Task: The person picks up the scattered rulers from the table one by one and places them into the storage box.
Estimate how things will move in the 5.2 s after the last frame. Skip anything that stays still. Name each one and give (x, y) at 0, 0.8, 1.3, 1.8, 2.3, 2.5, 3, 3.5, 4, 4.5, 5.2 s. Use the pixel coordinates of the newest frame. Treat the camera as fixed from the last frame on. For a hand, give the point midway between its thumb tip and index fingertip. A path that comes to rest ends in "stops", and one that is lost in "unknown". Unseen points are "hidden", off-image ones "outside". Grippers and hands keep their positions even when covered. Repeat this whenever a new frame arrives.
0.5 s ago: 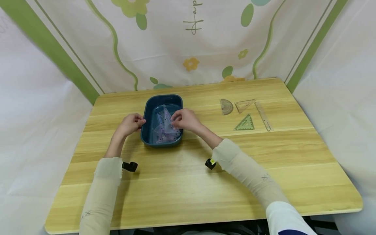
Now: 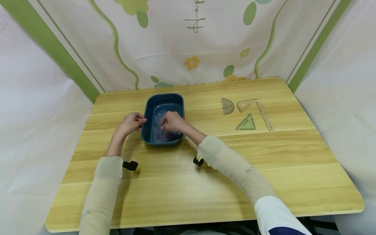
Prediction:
right hand: (161, 126) (179, 121) (200, 122) (220, 122) (236, 122) (241, 122) (246, 125) (247, 124) (251, 121) (247, 120) (240, 119)

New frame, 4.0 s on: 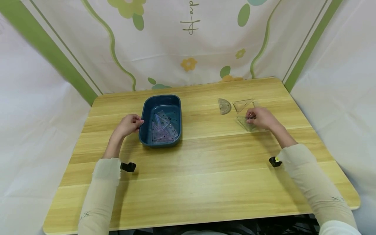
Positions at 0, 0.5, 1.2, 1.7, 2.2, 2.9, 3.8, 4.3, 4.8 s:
clear green triangle ruler: (247, 123) (243, 122) (239, 123) (233, 122) (225, 123) (211, 122) (188, 123) (174, 122) hidden
right hand: (248, 121) (243, 120) (237, 119) (233, 119) (225, 119) (211, 119) (189, 121) (174, 120) unknown

